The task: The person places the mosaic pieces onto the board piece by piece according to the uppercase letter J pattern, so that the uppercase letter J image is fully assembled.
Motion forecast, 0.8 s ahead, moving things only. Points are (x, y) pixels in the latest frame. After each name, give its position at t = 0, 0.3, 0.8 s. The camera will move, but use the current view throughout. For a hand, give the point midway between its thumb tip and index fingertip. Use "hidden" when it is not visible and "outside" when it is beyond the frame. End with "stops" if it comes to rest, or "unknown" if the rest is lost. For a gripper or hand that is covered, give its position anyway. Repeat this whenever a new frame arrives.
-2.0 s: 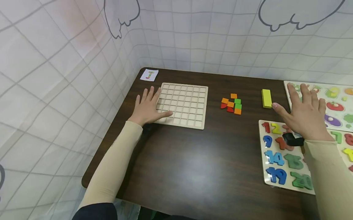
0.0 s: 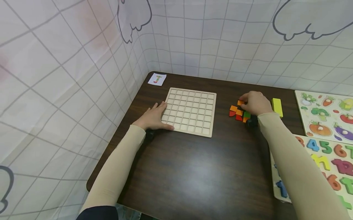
orange square tile: (240, 103) (239, 102) (232, 100)
right hand: (237, 103) (236, 103) (229, 101)

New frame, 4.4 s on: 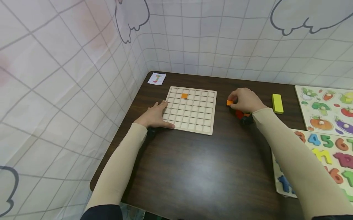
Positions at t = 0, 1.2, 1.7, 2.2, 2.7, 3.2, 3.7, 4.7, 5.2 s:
orange square tile: (229, 103) (213, 98) (200, 98) stops
green square tile: hidden hidden hidden hidden hidden hidden (251, 106) (253, 106) (243, 103)
right hand: (227, 104) (211, 99) (198, 98) (194, 98) (198, 98) (222, 101) (244, 105) (248, 106) (239, 103)

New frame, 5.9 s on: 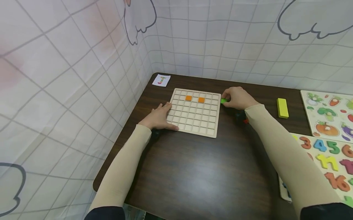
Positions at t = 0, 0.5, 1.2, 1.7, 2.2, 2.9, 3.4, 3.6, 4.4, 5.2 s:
green square tile: (223, 101) (207, 99) (195, 99) stops
orange square tile: (249, 113) (249, 113) (249, 113) (249, 113) hidden hidden (249, 113) (248, 113) (227, 106) (200, 104)
right hand: (220, 102) (204, 100) (192, 99) (193, 100) (207, 100) (237, 109) (246, 113) (244, 113) (224, 107) (198, 104)

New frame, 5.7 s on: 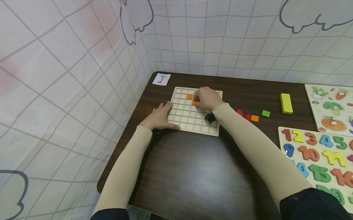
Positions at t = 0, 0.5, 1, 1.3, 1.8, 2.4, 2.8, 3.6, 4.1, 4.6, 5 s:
green square tile: (266, 114) (266, 114) (266, 114) (266, 114) (266, 114) (266, 111) (248, 107) (204, 106) (194, 107) stops
right hand: (193, 102) (196, 102) (214, 102) (231, 104) (257, 111) (262, 111) (244, 107) (202, 107) (193, 109) (194, 108) (209, 107)

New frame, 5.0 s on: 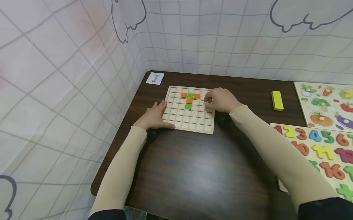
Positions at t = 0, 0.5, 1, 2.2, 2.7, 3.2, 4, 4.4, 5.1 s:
orange square tile: (248, 115) (248, 115) (248, 115) (216, 112) (196, 112) (186, 112) stops
right hand: (204, 106) (230, 107) (244, 114) (213, 111) (194, 113) (185, 114) (203, 110) (221, 109) (230, 113)

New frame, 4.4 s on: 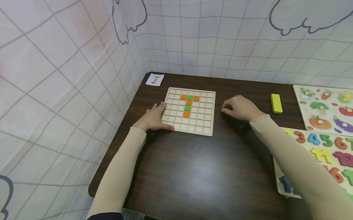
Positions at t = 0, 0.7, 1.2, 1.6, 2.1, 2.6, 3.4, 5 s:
red quarter-circle tile: hidden (233, 114) (217, 112) (198, 115) (187, 119) stops
red quarter-circle tile: (240, 116) (240, 116) (240, 116) (240, 116) (240, 116) (240, 116) hidden (235, 122)
right hand: (220, 111) (229, 115) (215, 114) (196, 116) (186, 120) (183, 120) (212, 118) (231, 122)

